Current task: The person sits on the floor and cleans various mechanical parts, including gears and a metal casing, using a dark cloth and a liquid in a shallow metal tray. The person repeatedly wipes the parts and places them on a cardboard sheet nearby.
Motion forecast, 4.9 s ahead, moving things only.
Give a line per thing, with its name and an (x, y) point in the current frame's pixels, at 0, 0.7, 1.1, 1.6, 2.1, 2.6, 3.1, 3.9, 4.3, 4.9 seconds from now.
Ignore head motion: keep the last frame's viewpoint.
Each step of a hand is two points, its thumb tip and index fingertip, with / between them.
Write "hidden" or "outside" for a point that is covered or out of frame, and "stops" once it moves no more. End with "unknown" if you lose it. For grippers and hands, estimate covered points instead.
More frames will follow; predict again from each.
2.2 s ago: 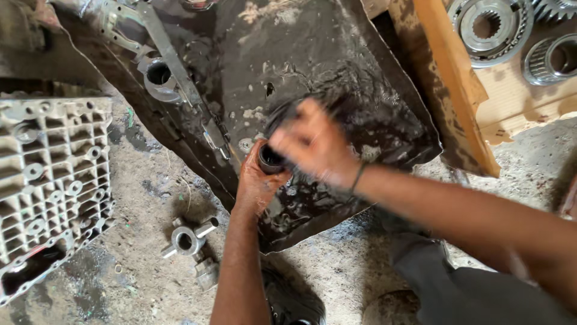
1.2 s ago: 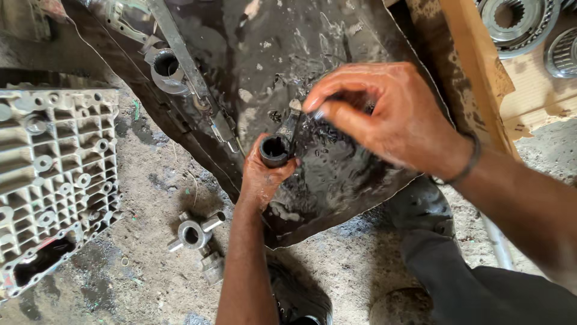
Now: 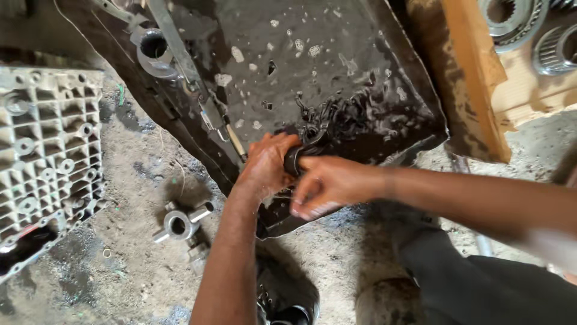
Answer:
dark metal shift fork with tubular hub: (293, 161) (296, 155) (285, 151) (277, 138) (253, 127) (248, 160) (269, 161) (259, 153) (269, 149) (269, 144)
dark wet cloth: (334, 122) (337, 118) (343, 120) (349, 101) (299, 126) (268, 147) (348, 110) (325, 121) stops
left hand: (290, 182)/(297, 149) (291, 176)/(302, 137) (282, 177)/(291, 144) (292, 165)/(284, 139) (276, 142)/(268, 128) (211, 148)/(227, 130) (232, 155)/(251, 140) (232, 138)/(251, 128) (243, 126)/(261, 124) (245, 120)/(264, 125)
right hand: (301, 223)/(290, 214) (338, 174)/(337, 170) (370, 148)/(385, 140) (358, 123)/(364, 91) (308, 141)/(302, 114) (312, 168)/(300, 150) (351, 100)/(341, 88) (306, 189)/(305, 183) (313, 194)/(315, 190) (305, 187)/(306, 184)

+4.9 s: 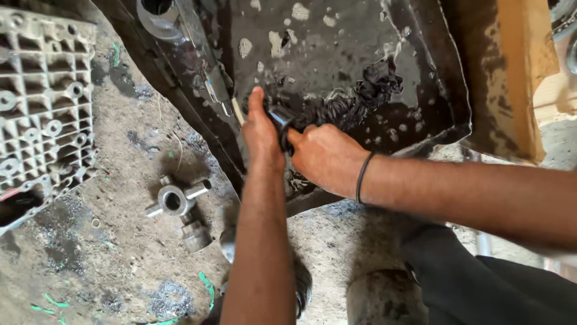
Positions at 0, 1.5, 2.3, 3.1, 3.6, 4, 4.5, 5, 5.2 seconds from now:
dark metal shift fork with tubular hub: (280, 121) (269, 119) (267, 128) (282, 153) (288, 146) (289, 145) (309, 147) (309, 153) (318, 149)
dark wet cloth: (350, 101) (381, 47) (282, 129) (295, 161) (329, 152) (325, 155) (346, 156) (327, 150) (326, 141)
left hand: (257, 92)/(275, 100) (248, 86)/(264, 97) (246, 106)/(266, 99) (265, 125)/(278, 123) (265, 127)/(280, 120) (272, 126)/(297, 117) (298, 120)/(322, 118) (281, 110)/(306, 111) (296, 127)/(297, 107)
right hand: (321, 168)/(321, 165) (371, 99)/(362, 74) (294, 115)/(281, 96) (304, 174)/(310, 149) (321, 124)/(312, 134) (313, 145)/(297, 131) (323, 144)/(311, 137) (315, 138)/(309, 138) (322, 131)/(312, 147)

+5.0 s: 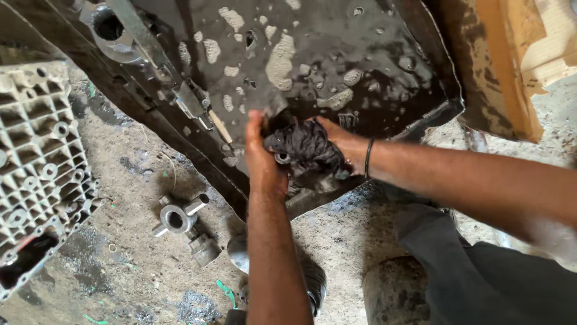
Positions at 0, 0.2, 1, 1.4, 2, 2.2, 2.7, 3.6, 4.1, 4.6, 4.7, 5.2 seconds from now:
dark metal shift fork with tubular hub: (288, 152) (295, 147) (288, 145) (277, 134) (267, 149) (262, 146) (265, 141) (307, 164) (278, 140) (270, 152) (276, 155) (289, 162)
dark wet cloth: (308, 144) (305, 136) (314, 138) (310, 143) (319, 119) (339, 91) (288, 96) (307, 94) (328, 74) (330, 71) (320, 90) (297, 87)
left hand: (248, 114)/(279, 108) (258, 134)/(264, 108) (246, 147)/(275, 117) (278, 142)/(276, 130) (253, 144)/(250, 140) (263, 140)/(262, 143) (281, 139)/(277, 132) (268, 136)/(281, 150) (242, 145)/(260, 131) (240, 154)/(258, 140) (243, 151)/(260, 136) (249, 153)/(274, 135)
right hand: (293, 135)/(289, 135) (299, 127)/(293, 143) (298, 127)/(297, 136) (301, 126)/(292, 143) (342, 158)/(321, 130) (337, 136)/(323, 98) (305, 126)/(279, 94) (306, 109)/(309, 94) (313, 89)/(316, 84) (326, 93)/(325, 73) (308, 101)/(305, 87) (287, 92)/(299, 79)

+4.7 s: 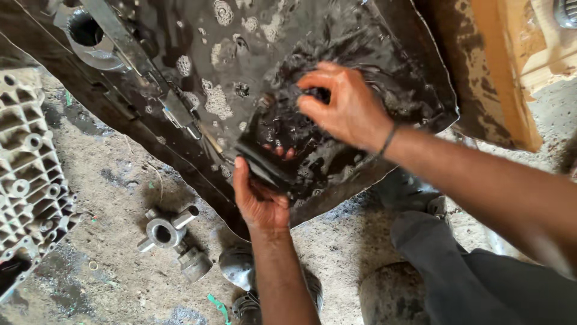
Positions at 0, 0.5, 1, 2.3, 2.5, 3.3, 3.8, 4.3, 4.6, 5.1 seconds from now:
dark metal shift fork with tubular hub: (268, 162) (282, 169) (323, 161) (250, 143) (261, 152) (252, 136) (237, 112) (240, 106) (245, 104) (237, 99)
dark wet cloth: (311, 95) (288, 92) (289, 68) (305, 85) (326, 80) (331, 81) (331, 81) (312, 93) (317, 89) (305, 101)
left hand: (234, 159)/(251, 143) (241, 162)/(266, 142) (353, 170)/(310, 138) (280, 154)/(258, 134) (230, 125)/(246, 120) (213, 106)/(230, 108) (209, 74)/(223, 79) (209, 71)/(223, 87) (209, 72)/(221, 96) (202, 65)/(221, 77)
right hand: (300, 107)/(296, 92) (278, 98)/(290, 84) (274, 93)/(280, 67) (301, 97)/(307, 89) (316, 110)/(317, 100) (301, 168)/(275, 142) (277, 166)/(257, 140) (268, 172)/(236, 131) (264, 159)/(249, 131) (278, 157)/(253, 129)

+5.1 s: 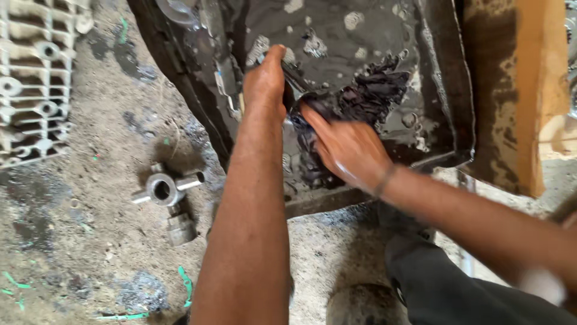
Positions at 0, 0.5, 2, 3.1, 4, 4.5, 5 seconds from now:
dark metal shift fork with tubular hub: (293, 84) (295, 84) (288, 77) (286, 81) (289, 90) (279, 89) (285, 91)
dark wet cloth: (356, 101) (362, 97) (352, 97) (355, 101) (367, 105) (339, 98) (392, 92)
left hand: (280, 43)/(283, 62) (279, 38)/(283, 55) (287, 31)/(292, 51) (285, 39)/(290, 50) (288, 43)/(293, 58) (275, 47)/(276, 61) (278, 44)/(279, 62)
right hand: (321, 141)/(310, 109) (318, 130)/(331, 107) (339, 100)/(356, 80) (331, 139)/(317, 104) (324, 150)/(306, 98) (372, 96)/(365, 102) (426, 80)/(426, 70)

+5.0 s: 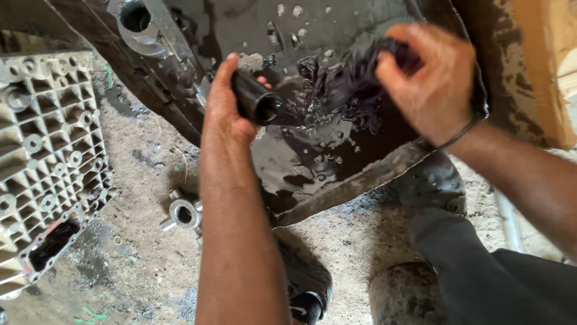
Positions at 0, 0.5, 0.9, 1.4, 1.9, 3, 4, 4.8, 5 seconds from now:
dark metal shift fork with tubular hub: (255, 97) (244, 102) (243, 102) (264, 122) (290, 146) hidden (263, 103) outside outside
dark wet cloth: (365, 72) (344, 63) (306, 101) (214, 110) (284, 75) (277, 127) hidden (348, 115) (348, 115)
left hand: (232, 53)/(242, 69) (213, 54)/(229, 73) (212, 55)/(235, 74) (216, 71)/(246, 64) (282, 119)/(278, 116) (306, 179)/(323, 149) unknown
right hand: (388, 57)/(386, 45) (364, 90)/(359, 41) (324, 99)/(311, 86) (249, 127)/(229, 75) (303, 75)/(296, 64) (296, 121)/(281, 104) (300, 114)/(322, 96) outside outside

